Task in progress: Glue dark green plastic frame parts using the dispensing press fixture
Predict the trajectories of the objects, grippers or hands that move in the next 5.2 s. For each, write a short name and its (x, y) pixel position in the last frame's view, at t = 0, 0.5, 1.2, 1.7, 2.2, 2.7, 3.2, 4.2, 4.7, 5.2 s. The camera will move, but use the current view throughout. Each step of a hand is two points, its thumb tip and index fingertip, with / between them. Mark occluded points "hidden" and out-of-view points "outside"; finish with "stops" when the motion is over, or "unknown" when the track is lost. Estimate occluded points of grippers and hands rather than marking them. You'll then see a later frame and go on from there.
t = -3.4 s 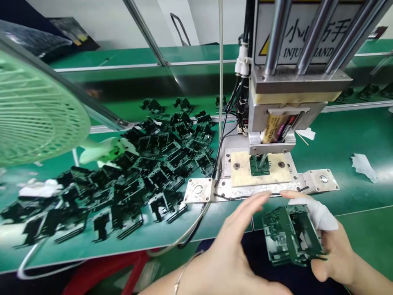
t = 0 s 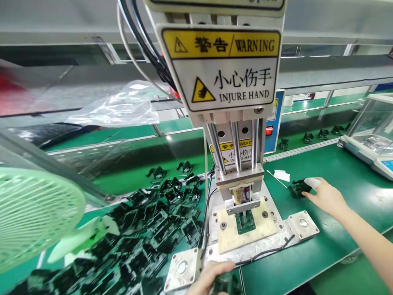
dark green plastic frame: hidden hidden (250, 288) (249, 292) (249, 291) (249, 290) (249, 290) (249, 291) (248, 290) (243, 293)
white wiping cloth: (313, 183) (277, 209) (282, 211) (284, 210) (283, 210) (283, 210) (282, 210) (283, 209) (282, 209) (262, 203)
right hand: (306, 191)/(306, 186) (270, 215)/(276, 220) (272, 216)/(276, 221) (274, 218)/(276, 218) (273, 218)/(277, 218) (273, 218)/(276, 218) (273, 219)/(276, 219) (274, 219)/(274, 216) (274, 218)/(274, 215) (248, 225)/(252, 216)

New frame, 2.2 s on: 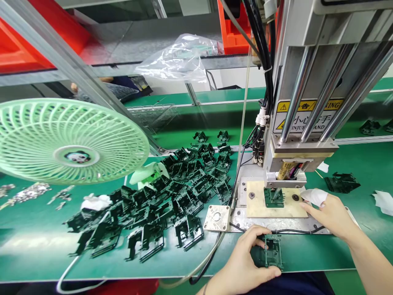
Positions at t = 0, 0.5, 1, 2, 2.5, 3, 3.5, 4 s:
dark green plastic frame: (274, 197) (274, 197) (274, 197) (274, 197) (274, 197) (274, 194) (316, 232) (338, 243)
dark green plastic frame: (270, 252) (270, 251) (270, 251) (269, 251) (269, 251) (264, 251) (275, 216) (275, 193)
white wiping cloth: (315, 197) (314, 196) (314, 197) (314, 196) (314, 195) (292, 184) (329, 211) (370, 239)
left hand: (280, 278)/(270, 236) (279, 276)/(271, 235) (279, 276)/(271, 236) (277, 274)/(271, 235) (277, 274)/(272, 234) (270, 270)/(258, 232) (288, 217)/(279, 205) (281, 209)/(268, 179)
right hand: (302, 201)/(304, 202) (302, 201)/(303, 202) (303, 202)/(303, 202) (303, 202)/(301, 200) (303, 202)/(301, 198) (276, 200)/(279, 193) (314, 227)/(315, 226) (345, 254)/(342, 219)

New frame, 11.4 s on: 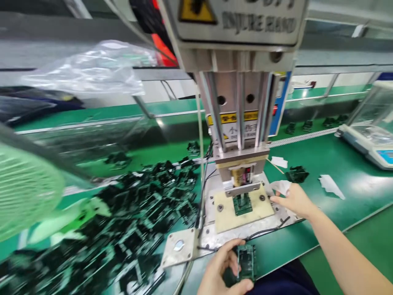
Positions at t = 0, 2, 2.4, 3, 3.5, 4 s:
dark green plastic frame: (243, 203) (244, 202) (285, 234) (298, 231) (304, 230) outside
dark green plastic frame: (246, 262) (229, 270) (241, 216) (243, 201) stops
white wiping cloth: (281, 188) (257, 186) (288, 207) (316, 216) (322, 219) (304, 261)
left hand: (252, 281)/(242, 243) (235, 285)/(227, 246) (252, 215)/(243, 204) (249, 218)/(231, 189) (207, 271)/(196, 236) outside/(269, 267)
right hand: (273, 197)/(276, 197) (244, 206)/(249, 199) (279, 227)/(289, 224) (300, 233)/(299, 217) (306, 237)/(300, 208) outside/(277, 261)

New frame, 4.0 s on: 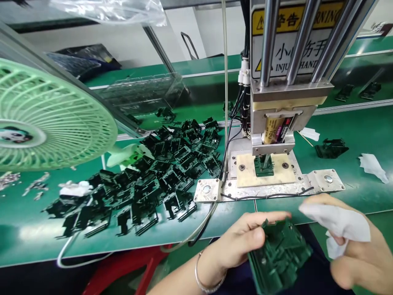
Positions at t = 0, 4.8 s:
white wiping cloth: (338, 223) (301, 151)
right hand: (339, 292)/(301, 218) (287, 163)/(301, 164)

